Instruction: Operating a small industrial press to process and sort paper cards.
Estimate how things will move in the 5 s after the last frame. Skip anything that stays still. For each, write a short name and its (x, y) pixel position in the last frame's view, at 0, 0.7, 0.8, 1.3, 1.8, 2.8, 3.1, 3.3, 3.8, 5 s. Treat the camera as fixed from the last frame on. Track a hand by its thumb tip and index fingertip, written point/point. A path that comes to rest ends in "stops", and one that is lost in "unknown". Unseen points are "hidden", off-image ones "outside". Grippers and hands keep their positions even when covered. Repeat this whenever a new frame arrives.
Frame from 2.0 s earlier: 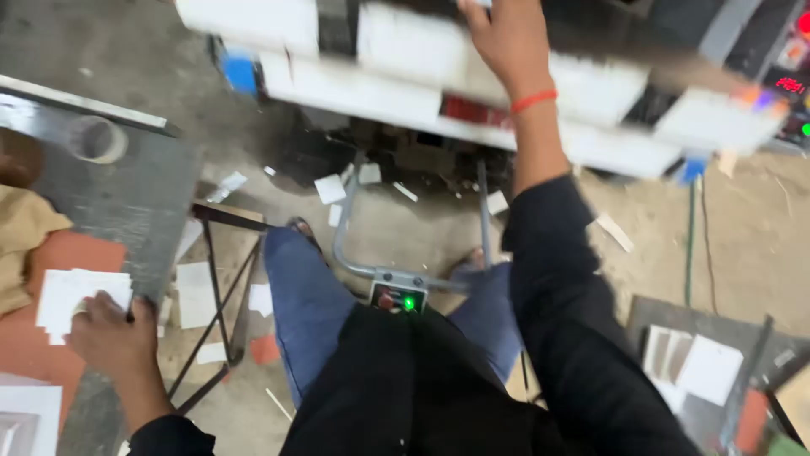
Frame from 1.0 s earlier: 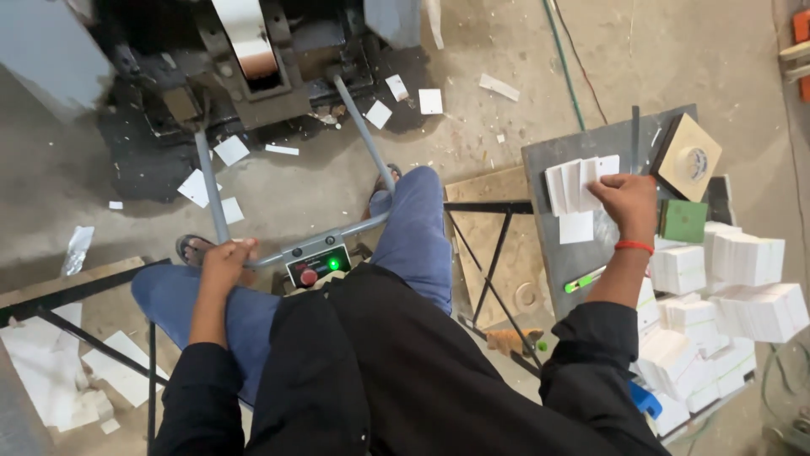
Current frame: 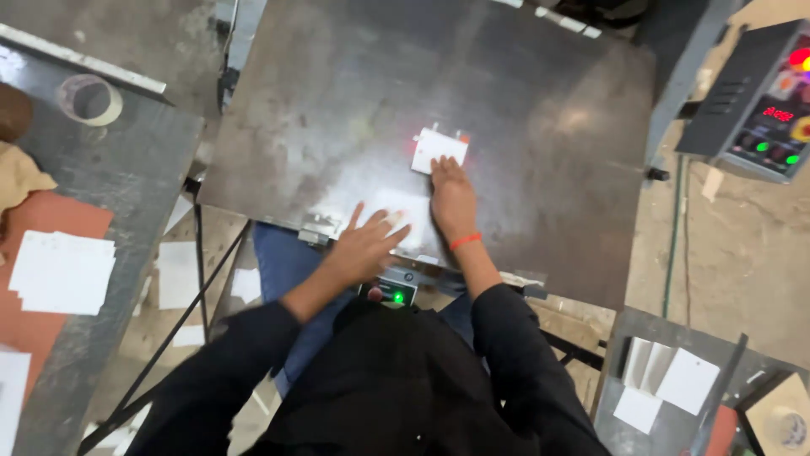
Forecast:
white paper card: (402, 218) (64, 282) (64, 282) (64, 282) (64, 282) (64, 282) hidden hidden hidden hidden
white paper card: (439, 151) hidden hidden hidden hidden (147, 226) (73, 273) (71, 302) stops
white paper card: (688, 380) (688, 380) (688, 380) (723, 384) (709, 370) (472, 117) outside hidden hidden (433, 178)
white paper card: hidden hidden hidden hidden hidden (703, 395) (703, 395) (703, 395) (745, 383) (462, 177)
left hand: (391, 261)/(410, 227) (188, 227)/(180, 220) (272, 218)/(268, 212) (380, 274)/(378, 269) (384, 263)/(384, 255) (151, 253)/(144, 232) (115, 279)/(80, 269) (216, 244)/(224, 236) (379, 256)/(367, 266) (444, 254)/(442, 204)
right hand: (440, 181)/(434, 161) (467, 103)/(463, 101) (416, 228)/(418, 224) (676, 376)/(695, 404) (688, 386)/(692, 393) (471, 143)/(467, 124) (490, 18)/outside (444, 163)/(444, 151) (706, 373)/(723, 392) (466, 202)/(458, 175)

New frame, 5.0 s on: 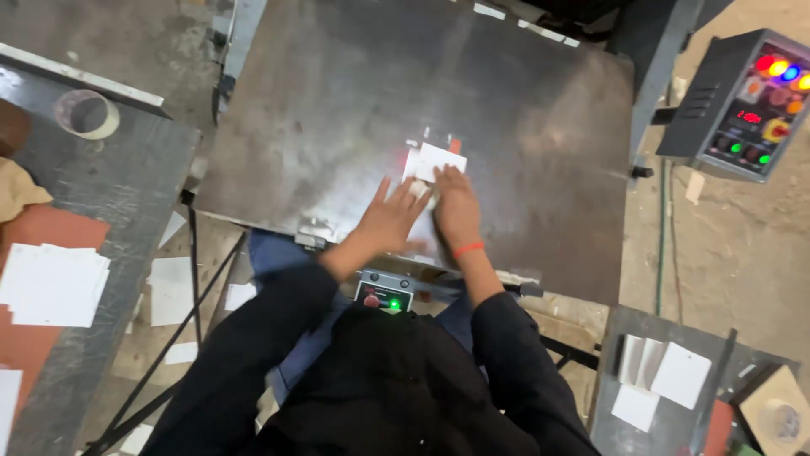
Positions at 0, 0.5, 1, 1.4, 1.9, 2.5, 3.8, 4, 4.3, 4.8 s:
white paper card: (416, 166) (72, 247) (82, 278) (82, 278) (82, 278) (82, 278) hidden hidden hidden hidden
white paper card: (442, 162) (482, 64) hidden hidden hidden (448, 156) (91, 288) stops
white paper card: (681, 375) (681, 375) (681, 375) (721, 376) (703, 375) (471, 165) hidden hidden hidden (494, 83)
white paper card: hidden hidden hidden hidden hidden (694, 397) (702, 389) (703, 389) (701, 388) (683, 236)
left hand: (429, 242)/(426, 193) (93, 287)/(79, 270) (320, 244)/(311, 239) (368, 261)/(368, 254) (364, 245)/(366, 240) (450, 229)/(454, 180) (371, 246)/(373, 243) (368, 282)/(365, 281) (371, 259)/(371, 253) (517, 207)/(516, 198)
right hand: (450, 192)/(442, 165) (469, 82)/(484, 76) (452, 270)/(451, 266) (689, 370)/(712, 394) (687, 394)/(687, 400) (473, 190)/(469, 169) (673, 393)/(694, 401) (675, 389)/(695, 394) (680, 394)/(690, 393) (682, 276)/(695, 258)

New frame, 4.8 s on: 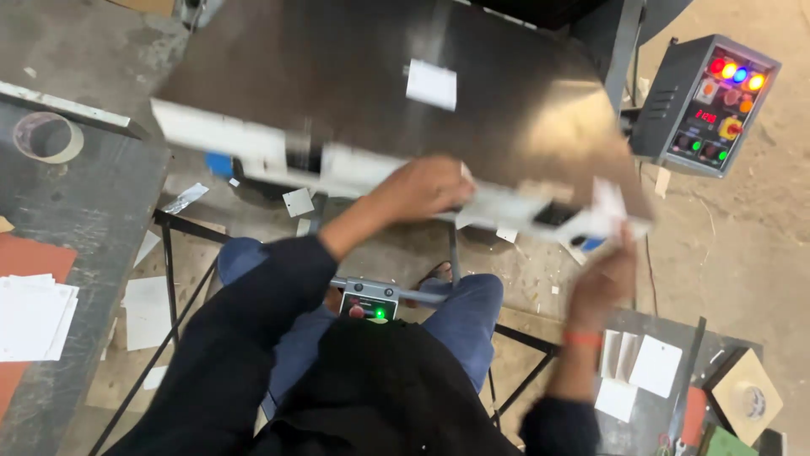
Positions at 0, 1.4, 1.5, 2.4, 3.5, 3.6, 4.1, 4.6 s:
white paper card: (609, 206) hidden hidden (442, 55) (20, 306) (12, 327) stops
white paper card: (656, 366) (656, 366) (656, 366) (685, 316) hidden hidden hidden hidden
white paper card: hidden hidden hidden hidden (661, 365) (661, 365) (694, 362) (682, 378)
left hand: (465, 196)/(464, 190) (321, 257)/(318, 253) (333, 262)/(332, 260) (398, 255)/(389, 251) (84, 311)/(51, 305) (140, 276)/(132, 268) (349, 286)/(350, 276) (340, 273)/(342, 268)
right hand: (616, 246)/(624, 228) (533, 293)/(528, 286) (610, 317)/(605, 311) (675, 357)/(680, 333) unknown

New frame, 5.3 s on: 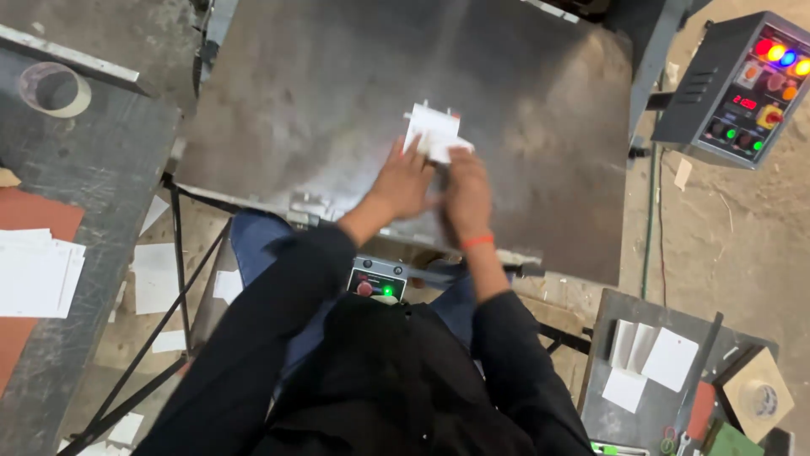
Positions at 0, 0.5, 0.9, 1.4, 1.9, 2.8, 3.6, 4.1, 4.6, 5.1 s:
white paper card: (428, 129) (39, 247) (37, 288) (37, 288) (37, 288) (37, 288) hidden hidden hidden hidden
white paper card: (449, 148) (447, 72) hidden hidden hidden (330, 230) (55, 297) stops
white paper card: (670, 358) (670, 358) (670, 358) (709, 345) (700, 360) (432, 129) hidden hidden hidden (442, 144)
white paper card: hidden hidden hidden hidden hidden (694, 363) (694, 363) (720, 362) (742, 378) (466, 160)
left hand: (442, 204)/(436, 154) (76, 276)/(68, 259) (178, 243)/(175, 222) (361, 255)/(358, 248) (359, 245)/(360, 239) (318, 264)/(330, 245) (261, 217)/(263, 209) (359, 257)/(355, 248) (373, 268)/(354, 268) (445, 214)/(440, 163)
right hand: (461, 177)/(454, 154) (433, 95)/(443, 82) (449, 165)/(448, 167) (671, 335)/(694, 349) (692, 375)/(691, 379) (436, 161)/(425, 140) (480, 225)/(482, 220) (668, 363)/(691, 385) (728, 396)/(719, 385) (466, 181)/(459, 156)

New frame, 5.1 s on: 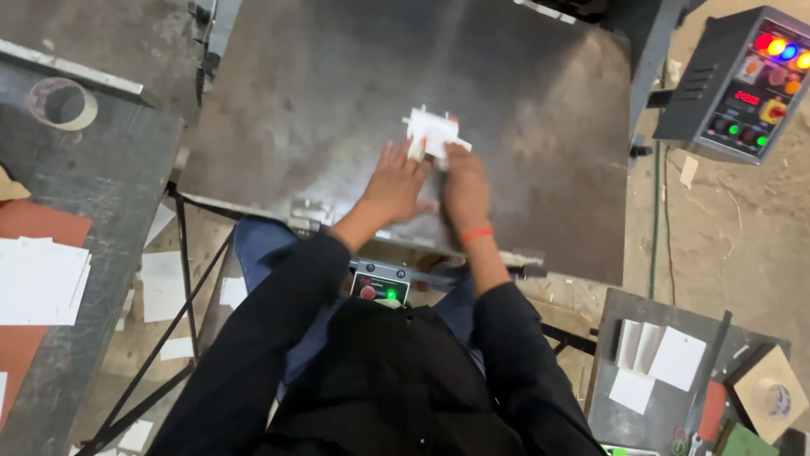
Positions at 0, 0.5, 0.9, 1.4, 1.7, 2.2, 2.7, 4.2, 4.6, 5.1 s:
white paper card: (427, 132) (81, 230) (70, 295) (70, 295) (70, 295) (70, 295) (70, 295) hidden hidden hidden
white paper card: (449, 147) (461, 68) hidden hidden hidden hidden (415, 217) hidden (81, 318) (81, 318)
white paper card: (677, 357) (677, 357) (677, 357) (744, 360) (734, 364) (792, 312) (450, 148) hidden hidden (460, 154)
white paper card: hidden hidden hidden hidden hidden hidden (709, 374) (740, 370) (729, 358) (481, 165)
left hand: (438, 203)/(433, 153) (113, 271)/(103, 254) (150, 251)/(143, 243) (369, 261)/(364, 259) (361, 243)/(360, 240) (453, 235)/(458, 229) (408, 272)/(414, 224) (371, 247)/(370, 241) (374, 250)/(374, 241) (462, 218)/(457, 181)
right hand: (460, 171)/(452, 146) (446, 92)/(458, 77) (450, 143)/(450, 146) (698, 352)/(723, 366) (700, 368)/(713, 374) (760, 340)/(760, 322) (451, 175)/(442, 153) (702, 371)/(725, 390) (733, 374)/(733, 363) (493, 193)/(488, 168)

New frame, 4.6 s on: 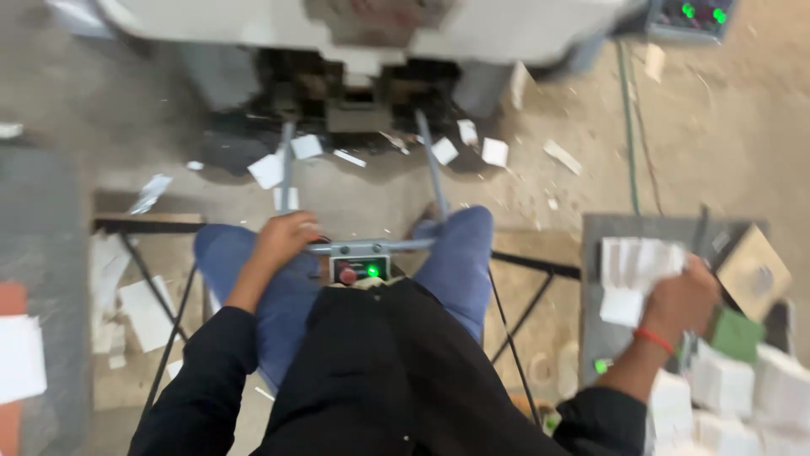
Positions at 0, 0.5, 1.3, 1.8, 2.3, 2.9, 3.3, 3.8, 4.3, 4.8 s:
white paper card: hidden (355, 108) outside hidden hidden (7, 337) (7, 337) hidden hidden hidden
white paper card: (671, 260) (395, 118) hidden hidden hidden (383, 61) (306, 208) (15, 332) hidden hidden
white paper card: hidden (668, 275) (668, 275) (668, 275) (686, 279) (501, 110) (375, 99) hidden hidden hidden
white paper card: hidden hidden hidden hidden hidden (688, 286) (688, 286) (688, 286) (688, 286) (711, 283)
left hand: (316, 227)/(315, 218) (392, 177)/(380, 140) (44, 340)/(21, 332) (331, 244)/(328, 230) (327, 223)/(327, 217) (418, 125)/(423, 112) (314, 241)/(327, 217) (72, 337)/(32, 337) (328, 250)/(330, 234) (342, 237)/(331, 246)
right hand: (679, 274)/(678, 264) (420, 145)/(408, 120) outside (650, 238)/(654, 234) (672, 287)/(681, 289) (514, 148)/(507, 131) (386, 128)/(373, 110) outside (618, 227)/(619, 218) (692, 294)/(701, 298)

